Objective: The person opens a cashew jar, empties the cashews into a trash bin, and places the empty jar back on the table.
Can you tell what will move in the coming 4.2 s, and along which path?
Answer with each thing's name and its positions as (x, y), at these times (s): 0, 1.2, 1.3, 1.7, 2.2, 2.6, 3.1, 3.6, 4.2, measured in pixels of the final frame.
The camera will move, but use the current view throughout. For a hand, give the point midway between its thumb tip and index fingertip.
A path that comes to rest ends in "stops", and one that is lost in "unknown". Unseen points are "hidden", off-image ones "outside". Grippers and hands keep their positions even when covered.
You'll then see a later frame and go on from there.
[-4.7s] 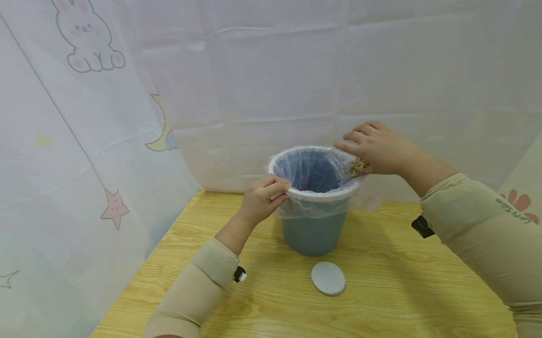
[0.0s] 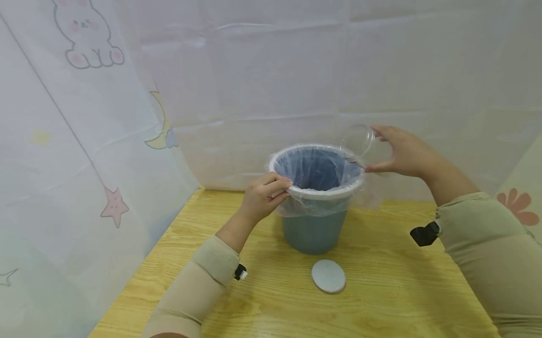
clear plastic jar: (362, 147) (395, 170) (398, 174) (401, 192) (399, 210) (395, 222) (389, 231) (389, 237) (387, 242)
right hand: (374, 148) (401, 167) (404, 170) (406, 190) (404, 206) (401, 215) (395, 225) (395, 233) (396, 240)

